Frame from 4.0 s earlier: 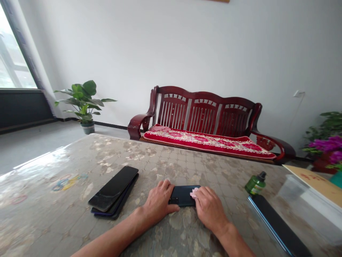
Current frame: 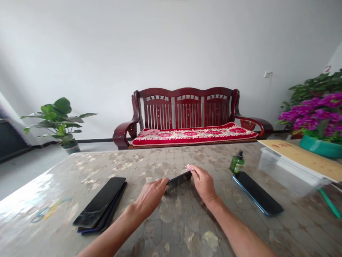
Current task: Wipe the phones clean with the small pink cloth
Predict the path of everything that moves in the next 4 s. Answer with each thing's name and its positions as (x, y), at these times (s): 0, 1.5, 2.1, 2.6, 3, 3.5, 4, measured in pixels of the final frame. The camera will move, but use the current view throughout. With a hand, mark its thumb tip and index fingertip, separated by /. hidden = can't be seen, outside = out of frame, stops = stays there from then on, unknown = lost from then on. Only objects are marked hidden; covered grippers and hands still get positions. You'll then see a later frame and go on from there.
dark blue smartphone: (177, 181) (177, 177) (175, 179) (179, 198) stops
small pink cloth: (190, 168) (191, 171) (181, 174) (182, 179) (180, 182) stops
left hand: (166, 186)/(167, 185) (170, 178)/(170, 182) (173, 181)/(177, 179) (170, 198)/(184, 189) (174, 196)/(188, 188) (173, 197)/(178, 190) (181, 227)/(178, 190)
right hand: (193, 170)/(188, 167) (190, 167)/(185, 167) (186, 176)/(180, 173) (186, 180)/(180, 178) (184, 184)/(177, 181) (183, 185)/(177, 183) (180, 186)/(176, 185)

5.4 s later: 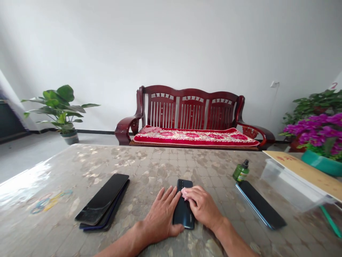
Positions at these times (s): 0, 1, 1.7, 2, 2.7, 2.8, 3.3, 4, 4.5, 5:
small pink cloth: (185, 193) (186, 197) (190, 194) (193, 185) (186, 196) (185, 196) (186, 189) (186, 198) (185, 199) (183, 189)
right hand: (191, 197)/(182, 198) (189, 200)/(182, 201) (193, 193)/(186, 190) (195, 181)/(191, 178) (190, 201)/(181, 198) (189, 202)/(179, 197) (192, 192)/(181, 187) (191, 203)/(180, 194) (189, 206)/(179, 196) (185, 195)/(176, 186)

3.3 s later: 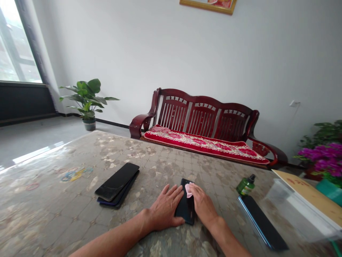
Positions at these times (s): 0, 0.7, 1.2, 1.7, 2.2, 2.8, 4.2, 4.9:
small pink cloth: (189, 190) (188, 199) (187, 199) (186, 190) (187, 193) (188, 201) (191, 194) (190, 201)
right hand: (195, 194)/(184, 187) (192, 204)/(183, 193) (191, 206)/(182, 195) (188, 195)/(180, 185) (189, 200)/(182, 192) (187, 205)/(183, 205) (193, 193)/(193, 196) (191, 211)/(183, 207)

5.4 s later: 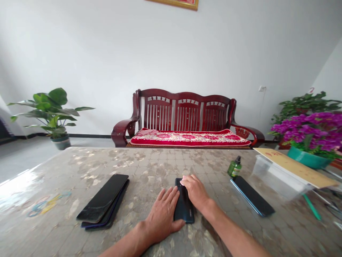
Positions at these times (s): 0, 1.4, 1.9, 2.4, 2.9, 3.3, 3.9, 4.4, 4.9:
small pink cloth: (183, 181) (184, 182) (183, 191) (184, 190) (185, 191) (183, 190) (182, 191) stops
right hand: (185, 183)/(179, 186) (186, 183)/(182, 188) (185, 197)/(179, 200) (189, 196)/(180, 185) (187, 191)/(181, 187) (187, 190)/(183, 193) (184, 199)/(181, 201) (183, 196)/(180, 197) (183, 195)/(179, 196)

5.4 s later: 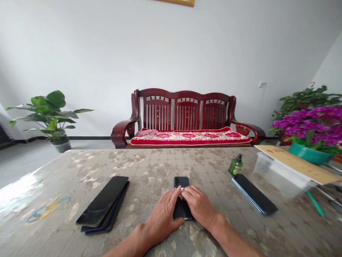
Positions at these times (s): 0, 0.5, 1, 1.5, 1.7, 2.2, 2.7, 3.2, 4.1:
small pink cloth: (182, 192) (184, 193) (184, 193) (183, 189) (182, 183) (183, 190) (182, 186) (180, 181) (177, 179)
left hand: (177, 217)/(183, 188) (178, 217)/(183, 190) (178, 219)/(184, 192) (178, 219)/(183, 194) (178, 220)/(183, 201) (177, 221)/(183, 204) (179, 222)/(184, 206) (179, 223)/(184, 208) (183, 224)/(184, 211)
right hand: (183, 196)/(179, 198) (188, 198)/(181, 199) (186, 197)/(182, 199) (184, 194)/(180, 194) (183, 187)/(180, 190) (185, 196)/(180, 197) (183, 189)/(178, 192) (182, 183)/(176, 185) (180, 182)/(173, 184)

